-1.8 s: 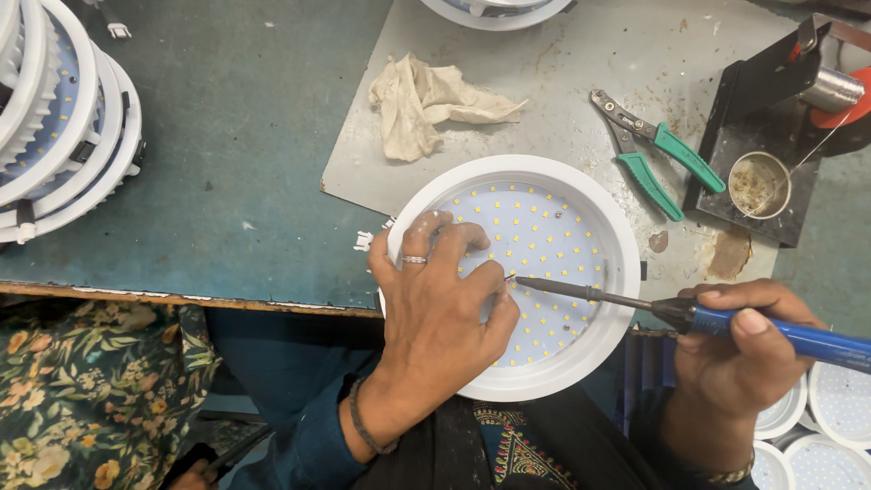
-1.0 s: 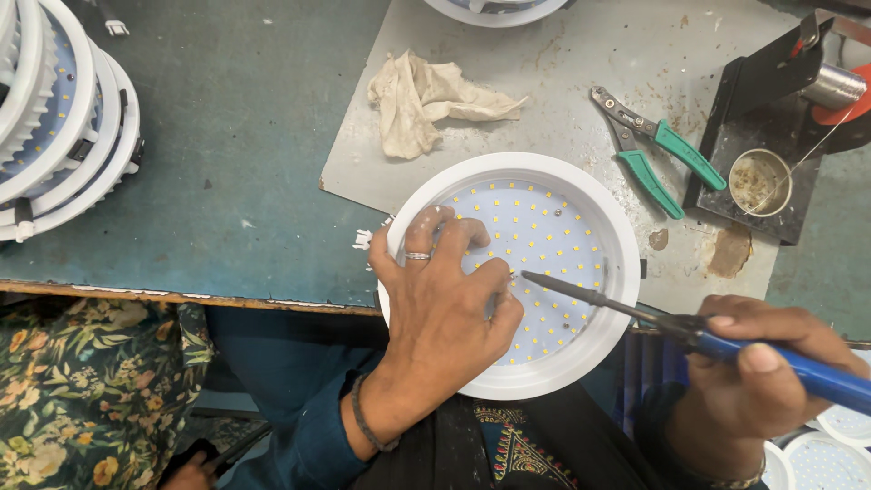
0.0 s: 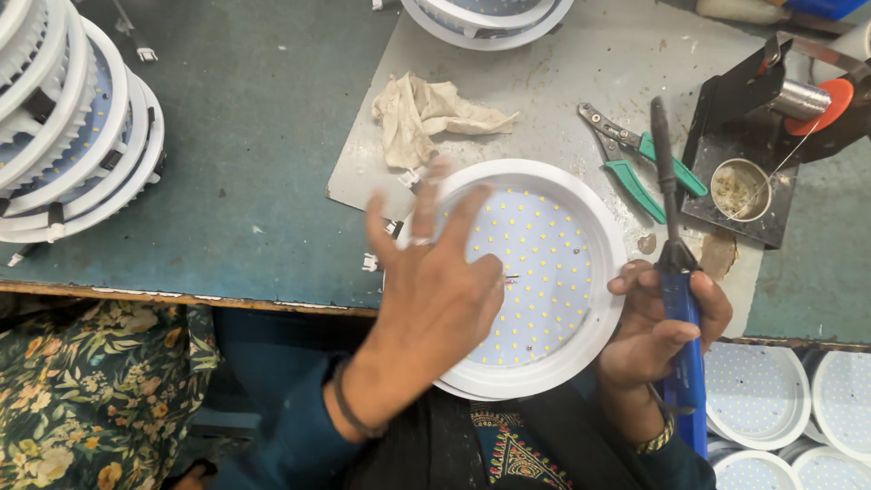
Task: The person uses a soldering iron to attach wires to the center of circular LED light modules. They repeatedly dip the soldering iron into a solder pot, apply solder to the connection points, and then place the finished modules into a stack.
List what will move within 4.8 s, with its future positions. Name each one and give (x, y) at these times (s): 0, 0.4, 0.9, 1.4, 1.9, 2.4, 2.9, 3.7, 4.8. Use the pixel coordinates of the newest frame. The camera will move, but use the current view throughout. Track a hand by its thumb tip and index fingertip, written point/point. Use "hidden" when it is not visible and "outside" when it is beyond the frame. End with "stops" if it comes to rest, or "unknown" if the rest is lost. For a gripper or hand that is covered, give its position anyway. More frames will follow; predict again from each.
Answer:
blue-handled soldering iron: (676, 272) (743, 330) (690, 352) (674, 360) (692, 367) (677, 358) (676, 366) (691, 370) (765, 377)
left hand: (497, 282)/(483, 284) (503, 291)/(491, 286) (498, 295)/(484, 290) (493, 292)/(482, 290) (494, 292)/(483, 290) (498, 292)/(487, 290) (496, 292)/(486, 288) (490, 291)/(481, 286) (409, 262)/(377, 214)
right hand: (696, 340)/(699, 283) (795, 360)/(768, 323) (742, 361)/(762, 334) (709, 371)/(712, 338) (738, 377)/(734, 349) (718, 369)/(712, 339) (719, 380)/(710, 346) (736, 381)/(757, 357) (844, 395)/(807, 368)

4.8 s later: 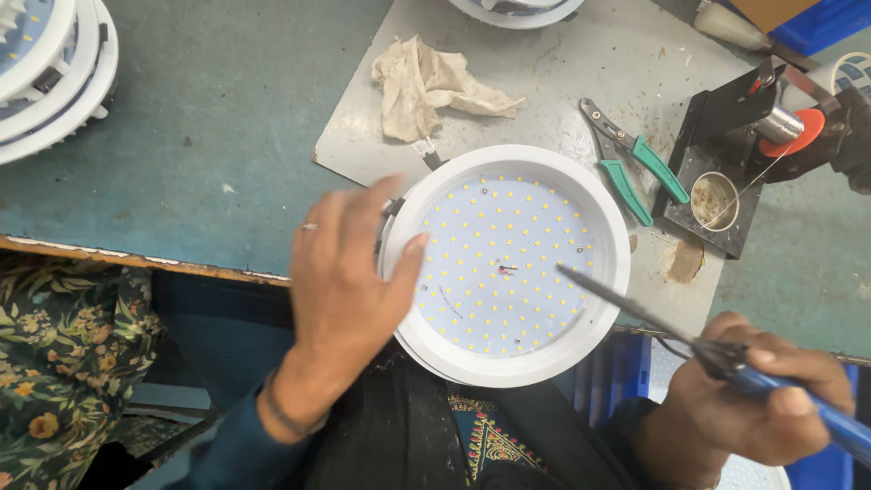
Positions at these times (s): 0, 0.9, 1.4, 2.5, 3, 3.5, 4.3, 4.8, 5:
blue-handled soldering iron: (735, 372) (675, 232) (660, 267) (650, 279) (696, 303) (704, 356) (661, 344) (668, 342) (662, 337)
round white LED light module: (505, 265) (518, 276) (512, 275) (512, 270) (517, 279) (509, 284) (502, 282) (506, 282) (511, 282)
left hand: (420, 239)/(392, 184) (539, 240)/(544, 217) (497, 286)/(505, 282) (499, 285)/(504, 276) (505, 289)/(499, 283) (503, 297)/(488, 293) (500, 294)/(484, 293) (500, 294)/(487, 291) (504, 294)/(492, 291)
right hand: (804, 389)/(772, 364) (608, 283)/(677, 252) (592, 315)/(654, 287) (580, 314)/(648, 296) (639, 317)/(703, 320) (697, 364)/(732, 367) (662, 345)/(649, 325) (689, 337)/(668, 327) (673, 334)/(656, 320)

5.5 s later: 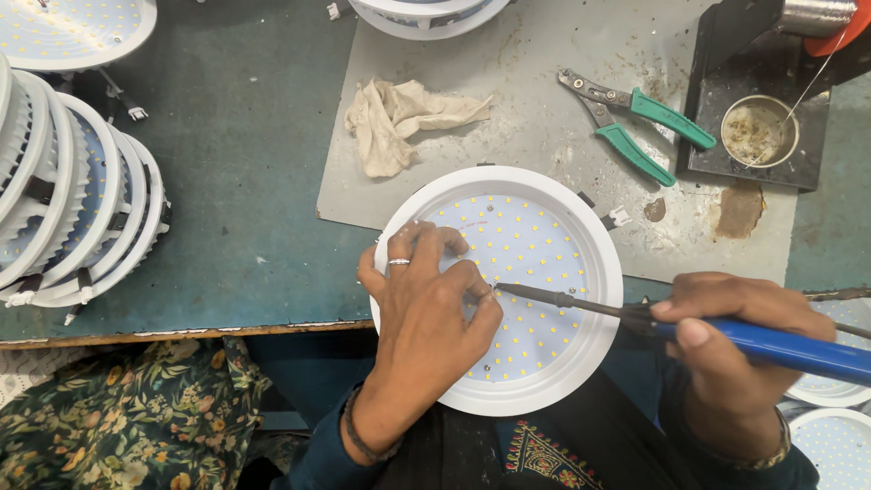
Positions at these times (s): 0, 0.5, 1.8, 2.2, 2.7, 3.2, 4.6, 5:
blue-handled soldering iron: (674, 328) (702, 324) (661, 272) (613, 244) (632, 232) (649, 193) (679, 202) (694, 218)
left hand: (490, 305)/(476, 301) (488, 305)/(481, 298) (418, 34)/(420, 6) (479, 296)/(487, 283) (494, 288)/(489, 286) (490, 297)/(485, 294) stops
right hand: (686, 324)/(673, 306) (738, 331)/(719, 306) (677, 322)/(688, 270) (559, 304)/(610, 251) (592, 296)/(622, 236) (580, 258)/(639, 186) (611, 268)/(676, 207) (625, 284)/(694, 230)

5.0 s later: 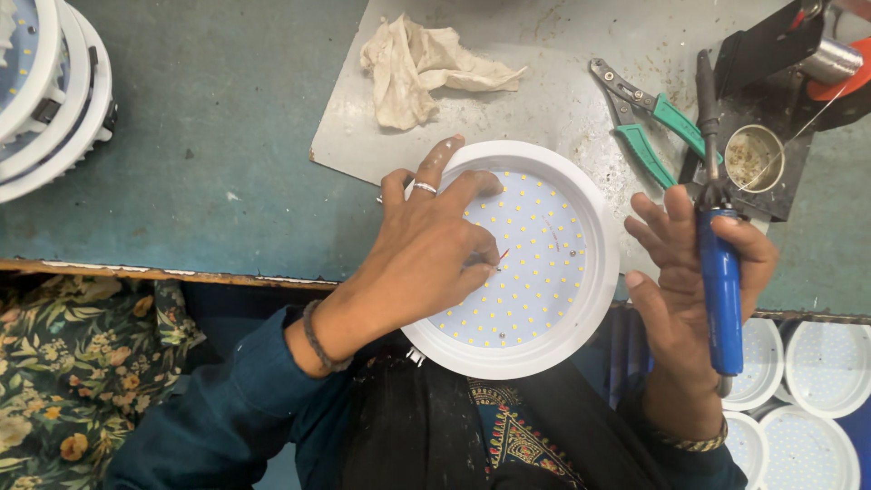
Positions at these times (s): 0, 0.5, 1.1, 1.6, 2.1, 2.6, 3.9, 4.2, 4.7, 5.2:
blue-handled soldering iron: (716, 218) (742, 293) (673, 320) (668, 336) (701, 330) (713, 234) (650, 284) (646, 285) (646, 284) (696, 282)
round white LED light module: (499, 259) (500, 258) (495, 257) (493, 258) (490, 260) (488, 275) (500, 282) (501, 281) stops
left hand: (484, 273)/(488, 268) (480, 264)/(486, 264) (476, 263)/(485, 265) (472, 261)/(481, 266) (470, 255)/(481, 253) (399, 278)/(385, 225) (495, 306)/(497, 294) (496, 298)/(489, 291) (495, 302)/(491, 295) (494, 298)/(483, 295)
right hand: (629, 275)/(720, 229) (774, 338)/(791, 288) (706, 327)/(670, 312) (706, 345)/(677, 327) (754, 343)/(713, 324) (755, 305)/(744, 244) (585, 338)/(634, 302) (581, 341)/(638, 305) (589, 339)/(638, 303) (692, 341)/(740, 290)

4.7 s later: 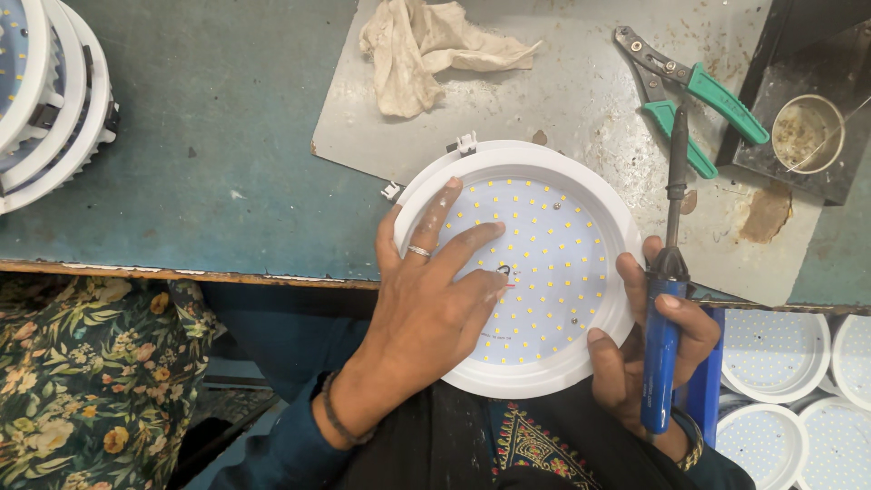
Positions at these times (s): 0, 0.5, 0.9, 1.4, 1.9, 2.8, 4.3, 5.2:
blue-handled soldering iron: (667, 279) (724, 280) (804, 318) (702, 344) (683, 346) (699, 346) (710, 349) (807, 298)
round white LED light module: (513, 271) (515, 272) (513, 275) (508, 274) (505, 274) (502, 274) (498, 272) (503, 286)
left hand: (502, 296)/(498, 289) (501, 292)/(490, 287) (503, 295)/(489, 289) (499, 293)/(486, 295) (496, 292)/(483, 293) (491, 286)/(483, 284) (489, 284)/(481, 279) (456, 190)/(437, 138)
right hand: (600, 332)/(657, 301) (713, 345)/(772, 291) (832, 370)/(863, 300) (735, 343)/(721, 331) (709, 341)/(692, 324) (733, 344)/(717, 324) (747, 347)/(745, 326) outside/(826, 310)

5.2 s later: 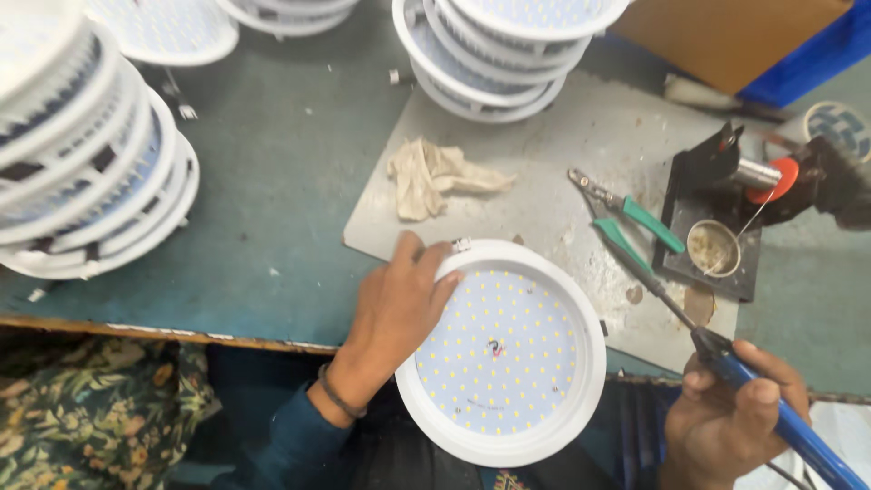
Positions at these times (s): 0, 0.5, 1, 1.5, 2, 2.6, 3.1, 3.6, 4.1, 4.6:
blue-handled soldering iron: (721, 361) (765, 364) (590, 329) (586, 315) (587, 329) (609, 305) (602, 293) (599, 294) (599, 290) (618, 304)
round white LED light module: (498, 351) (523, 18) hidden hidden hidden hidden hidden hidden hidden hidden
round white LED light module: hidden (477, 332) (471, 335) (479, 328) (478, 329) (483, 307) (483, 300) stops
left hand: (462, 277)/(448, 241) (414, 10)/outside unknown
right hand: (772, 402)/(739, 371) (802, 408)/(779, 371) (576, 360)/(595, 328) (550, 351)/(578, 317) (547, 362)/(582, 333) (550, 354)/(607, 311) (552, 346)/(601, 297) (553, 344)/(598, 294) (554, 342)/(600, 291) (585, 341)/(627, 313)

